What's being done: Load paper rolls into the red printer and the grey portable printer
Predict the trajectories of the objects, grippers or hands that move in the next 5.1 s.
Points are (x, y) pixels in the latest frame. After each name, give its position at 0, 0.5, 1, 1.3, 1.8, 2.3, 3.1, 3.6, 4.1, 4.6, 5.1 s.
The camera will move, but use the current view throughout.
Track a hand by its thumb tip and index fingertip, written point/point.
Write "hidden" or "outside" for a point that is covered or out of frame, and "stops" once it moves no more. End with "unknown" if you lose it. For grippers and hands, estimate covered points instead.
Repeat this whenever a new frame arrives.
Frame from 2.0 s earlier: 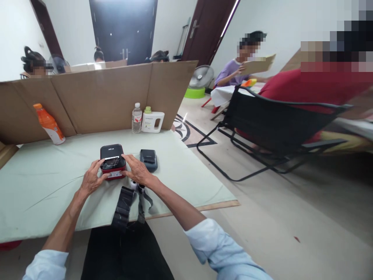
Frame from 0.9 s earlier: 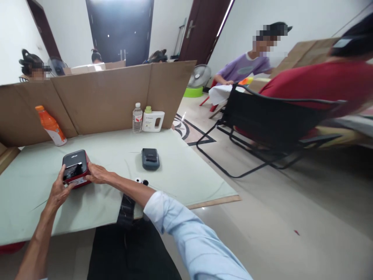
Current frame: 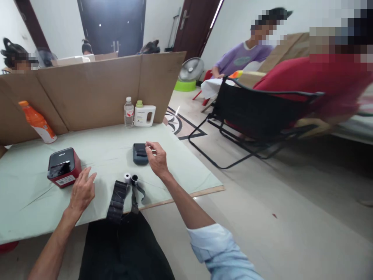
grey portable printer: (140, 153) (141, 152) (132, 149) (112, 156) (110, 161) stops
left hand: (90, 182)/(95, 174) (120, 167)/(120, 158) (128, 161)/(127, 155) (111, 167)/(109, 162) (108, 170)/(104, 157) (108, 169)/(107, 159) (108, 167)/(106, 158) (103, 159)/(103, 159) (105, 158)/(102, 159) (104, 160)/(103, 160) (104, 160)/(103, 156)
right hand: (146, 147)/(144, 144) (143, 159)/(144, 153) (134, 159)/(135, 152) (118, 164)/(116, 159) (117, 169)/(115, 157) stops

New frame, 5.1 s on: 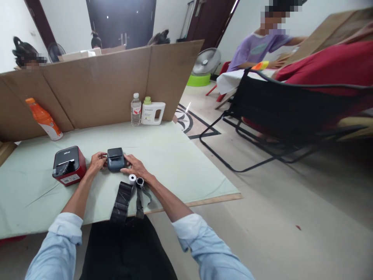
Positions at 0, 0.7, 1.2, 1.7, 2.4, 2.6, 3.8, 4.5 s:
white paper roll with short grey tail: hidden hidden (116, 155) (115, 154) (117, 147) (129, 153) (152, 176) (152, 176)
left hand: (108, 159)/(108, 155) (109, 147)/(108, 149) (111, 154)/(113, 147) (110, 158)/(112, 153) (116, 151)/(117, 149) (126, 156)/(128, 155) (133, 177)/(139, 167) (129, 183)/(131, 172)
right hand: (121, 170)/(120, 155) (121, 169)/(121, 154) (121, 163)/(118, 152) (118, 152)/(117, 156) (120, 143)/(121, 148) (136, 151)/(135, 154) (163, 190)/(157, 187) (163, 194)/(157, 187)

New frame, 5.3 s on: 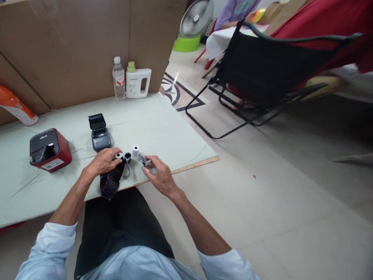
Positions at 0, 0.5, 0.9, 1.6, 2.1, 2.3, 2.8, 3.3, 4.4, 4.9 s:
grey portable printer: (100, 134) (100, 134) (100, 134) (100, 134) (100, 134) (100, 134) (100, 134) (95, 137) (94, 141) (97, 140)
white paper roll with long dark tail: (119, 157) (115, 157) (113, 159) (111, 162) stops
dark paper roll with narrow grey tail: (128, 158) (128, 158) (126, 158) (109, 140) (98, 136) (98, 135) (98, 137) (97, 138) hidden hidden
left hand: (120, 160)/(123, 155) (119, 157)/(120, 151) (123, 156)/(131, 157) (103, 139)/(108, 136) (95, 135)/(97, 131) (96, 135)/(98, 131) (95, 137)/(101, 135) (93, 131)/(88, 122) (97, 153)/(94, 135) (99, 153)/(95, 136)
right hand: (145, 167)/(142, 159) (145, 166)/(142, 159) (146, 165)/(143, 157) (112, 142)/(111, 136) (102, 142)/(99, 133) (105, 147)/(98, 140) (103, 144)/(100, 141) (100, 142)/(100, 144) (103, 152)/(98, 144) (105, 150)/(99, 137)

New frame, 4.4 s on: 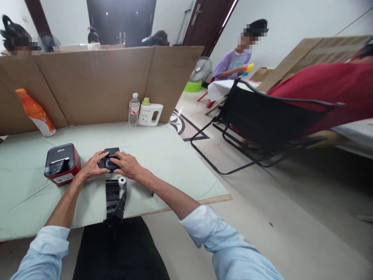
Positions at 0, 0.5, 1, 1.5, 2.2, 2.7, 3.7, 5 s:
red and black printer: (62, 164) (62, 164) (62, 164) (62, 164) (62, 164) (63, 168) (106, 161) (105, 165)
grey portable printer: (111, 159) (112, 159) (113, 158) (135, 151) (139, 156) stops
left hand: (109, 170)/(109, 153) (111, 171)/(109, 153) (109, 171)/(109, 153) (130, 165)/(132, 145) (47, 155)/(36, 145) (56, 169)/(57, 167) (103, 168)/(102, 155) (98, 167)/(97, 161)
right hand: (115, 170)/(111, 162) (117, 169)/(113, 155) (116, 168)/(117, 150) (137, 157)/(138, 145) (109, 154)/(108, 142) (72, 175)/(69, 168) unknown

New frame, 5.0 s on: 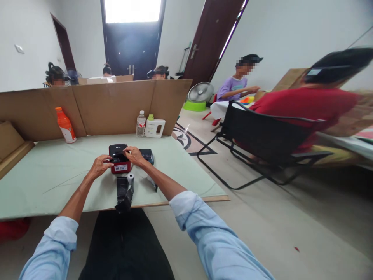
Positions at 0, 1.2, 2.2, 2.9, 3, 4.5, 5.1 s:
red and black printer: (120, 159) (122, 152) stops
black paper roll with narrow black tail: hidden hidden (118, 158) (116, 146) (115, 142) (143, 174) (142, 173)
left hand: (113, 164)/(112, 160) (114, 165)/(115, 159) (113, 164)/(113, 158) (118, 151)/(117, 148) (120, 148)/(119, 146) (140, 175)/(146, 175) (118, 173)/(126, 169)
right hand: (123, 152)/(122, 155) (128, 161)/(121, 158) (125, 162)/(121, 160) (120, 135)/(123, 141) (117, 130)/(122, 135) (163, 200)/(164, 208) (164, 199)/(166, 206)

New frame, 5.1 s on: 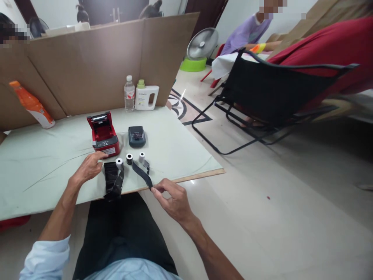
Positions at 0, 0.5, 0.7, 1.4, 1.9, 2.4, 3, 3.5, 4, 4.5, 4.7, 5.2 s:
wide black paper roll: (110, 167) (109, 168) (105, 169) (102, 161) (99, 144) (102, 140) (104, 139) (105, 139) (105, 139) (104, 144) stops
left hand: (102, 163)/(111, 157) (105, 169)/(110, 162) (102, 169)/(105, 163) (94, 168)/(98, 157) (91, 146)/(97, 139) (95, 140)/(100, 134) (97, 139)/(102, 134) (97, 139)/(103, 134) (97, 139)/(103, 135) (96, 140)/(103, 136) (99, 139)/(104, 140) (90, 130)/(90, 121)
right hand: (153, 188)/(155, 194) (117, 188)/(111, 182) (117, 183)/(113, 182) (103, 162)/(103, 157) (100, 162)/(98, 147) (111, 152)/(104, 144) (109, 146)/(108, 141) (111, 142)/(111, 141) (112, 143)/(109, 142) (110, 146)/(109, 146) (108, 147)/(106, 147) (107, 149)/(106, 149)

